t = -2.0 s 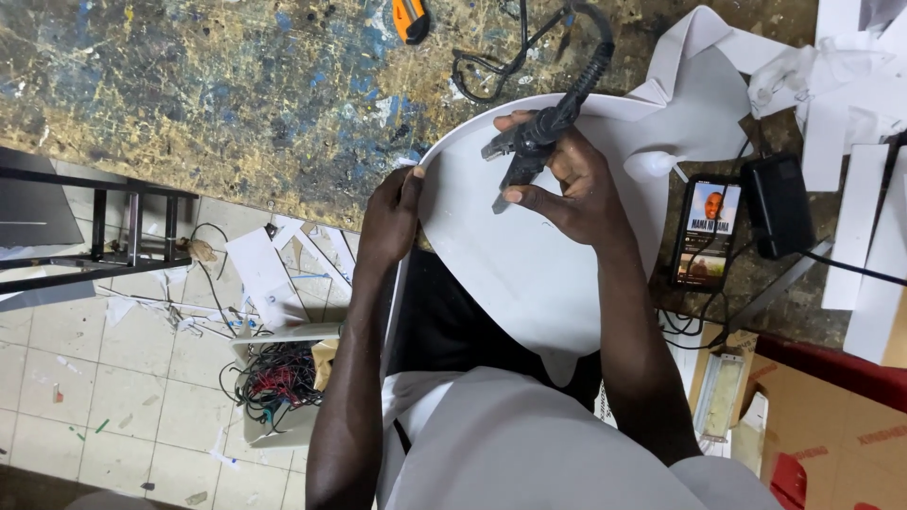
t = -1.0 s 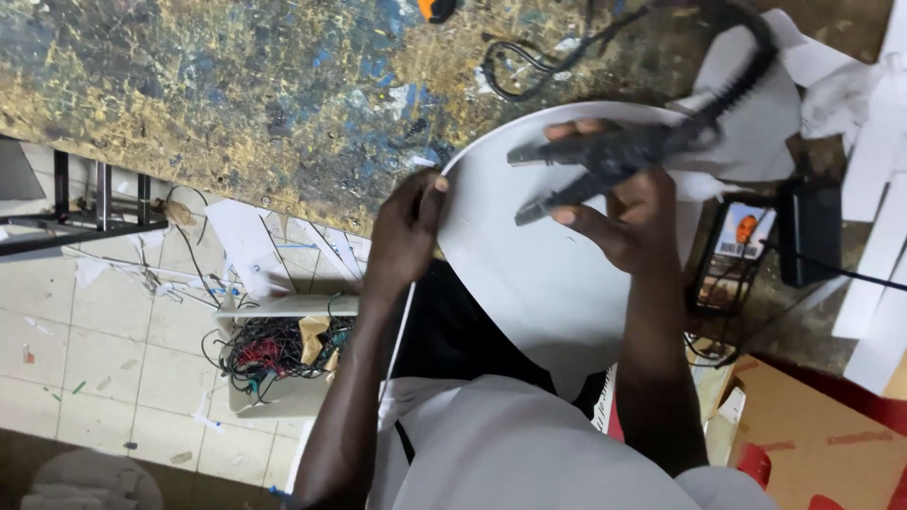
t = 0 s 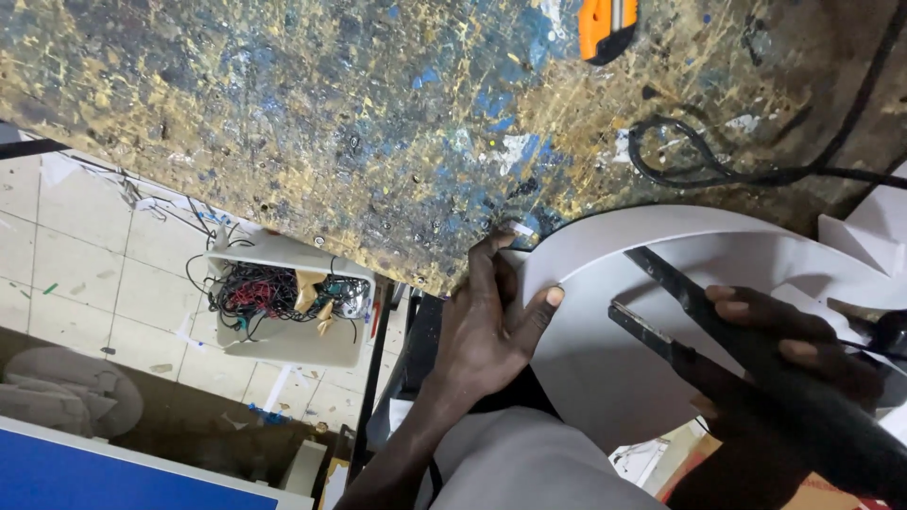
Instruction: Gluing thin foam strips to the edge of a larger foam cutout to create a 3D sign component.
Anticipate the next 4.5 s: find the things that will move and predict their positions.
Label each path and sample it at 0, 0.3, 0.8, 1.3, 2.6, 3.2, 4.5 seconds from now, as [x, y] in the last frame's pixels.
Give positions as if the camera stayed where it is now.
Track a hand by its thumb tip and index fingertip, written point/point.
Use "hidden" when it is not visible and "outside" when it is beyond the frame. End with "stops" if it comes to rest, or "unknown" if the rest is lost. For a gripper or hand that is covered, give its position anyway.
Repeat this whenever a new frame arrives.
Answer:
black hair straightener: [758, 371] [763, 375] [761, 380] [756, 378] [812, 213] [632, 27] [632, 27]
large white foam cutout: [652, 340] [655, 344] [648, 350] [645, 349] [663, 368] [681, 364] [672, 309]
thin white foam strip: [541, 279] [543, 279] [535, 288] [535, 288] [547, 272] [562, 264] [552, 258]
left hand: [555, 293]/[509, 236] [555, 294]/[511, 238] [541, 309]/[520, 257] [543, 308]/[527, 260] [547, 293]/[539, 242] [565, 287]/[551, 237] [561, 271]/[544, 222]
right hand: [694, 393]/[798, 344] [699, 395]/[795, 345] [691, 399]/[796, 348] [690, 399]/[790, 350] [768, 268]/[817, 202] [725, 187]/[732, 137] [611, 218]/[597, 220]

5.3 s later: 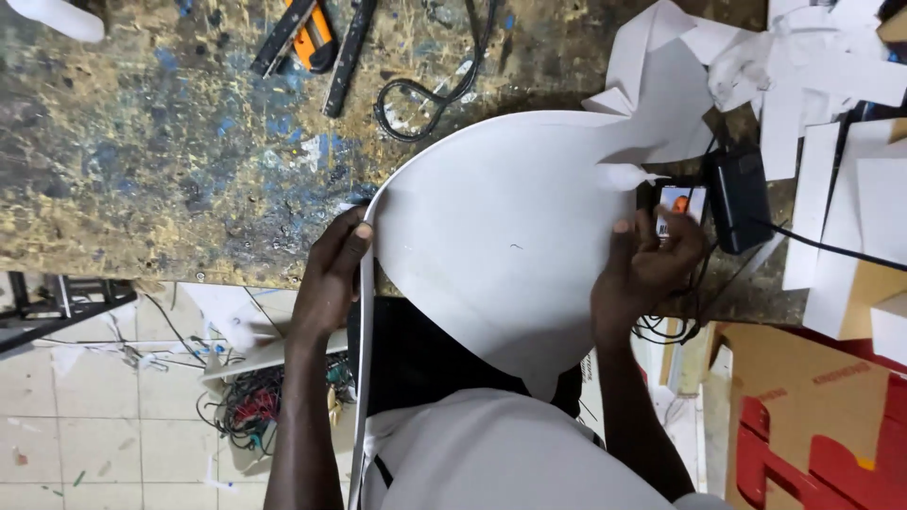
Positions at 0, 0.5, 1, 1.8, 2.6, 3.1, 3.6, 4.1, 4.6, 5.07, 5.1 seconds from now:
small white glue bottle: [624, 176] [578, 189] [490, 223] [496, 235] [478, 215] [480, 214] [485, 218] stops
large white foam cutout: [510, 234] [505, 228] [488, 208] [431, 198] [482, 218] [497, 220] [487, 211] [480, 202] [456, 196] [424, 182] [425, 182]
thin white foam strip: [370, 220] [370, 213] [367, 212] [351, 210] [362, 208] [362, 207] [353, 206] [361, 208] [362, 209] [352, 202] [352, 203]
left hand: [366, 225]/[373, 208] [360, 217]/[369, 204] [359, 211]/[369, 194] [349, 216]/[350, 189] [359, 216]/[366, 196] [360, 208]/[371, 195] [354, 213]/[364, 189] [363, 218]/[370, 191] [367, 223]/[362, 186] [356, 215]/[356, 184] [356, 214]/[356, 185]
right hand: [619, 214]/[668, 220] [553, 186]/[578, 155] [463, 233]/[490, 200] [463, 243]/[489, 219] [452, 221]/[474, 188] [455, 221]/[475, 192] [461, 224]/[482, 196] [460, 226]/[483, 199] [459, 225]/[485, 195] [458, 218]/[488, 192] [458, 218]/[488, 192]

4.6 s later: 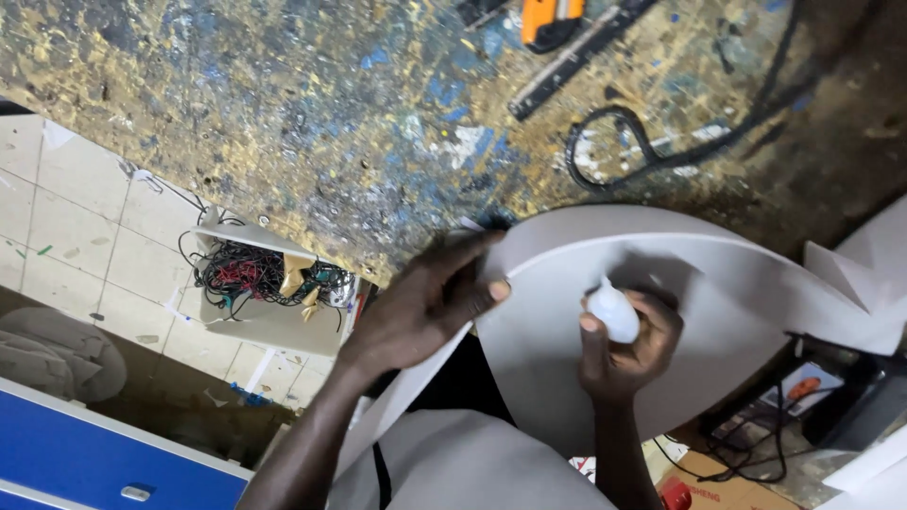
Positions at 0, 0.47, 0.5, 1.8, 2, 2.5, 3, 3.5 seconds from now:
small white glue bottle: [612, 312] [611, 310] [611, 309] [670, 263] [676, 248] [669, 249] [663, 234] [659, 234]
large white foam cutout: [631, 333] [610, 306] [610, 306] [683, 351] [695, 347] [695, 358] [692, 350] [685, 341]
thin white foam strip: [499, 266] [493, 256] [493, 256] [581, 191] [605, 175] [607, 182] [607, 176] [603, 167]
left hand: [501, 295]/[509, 231] [498, 286]/[503, 226] [498, 286]/[503, 226] [586, 212]/[585, 174] [601, 197]/[606, 167] [613, 209]/[619, 175] [601, 199]/[606, 175] [603, 188]/[596, 151]
right hand: [583, 316]/[630, 295] [590, 311]/[637, 296] [590, 311]/[636, 296] [648, 266]/[695, 235] [651, 253]/[698, 224] [639, 248]/[691, 232] [628, 240]/[713, 220] [625, 244]/[705, 217]

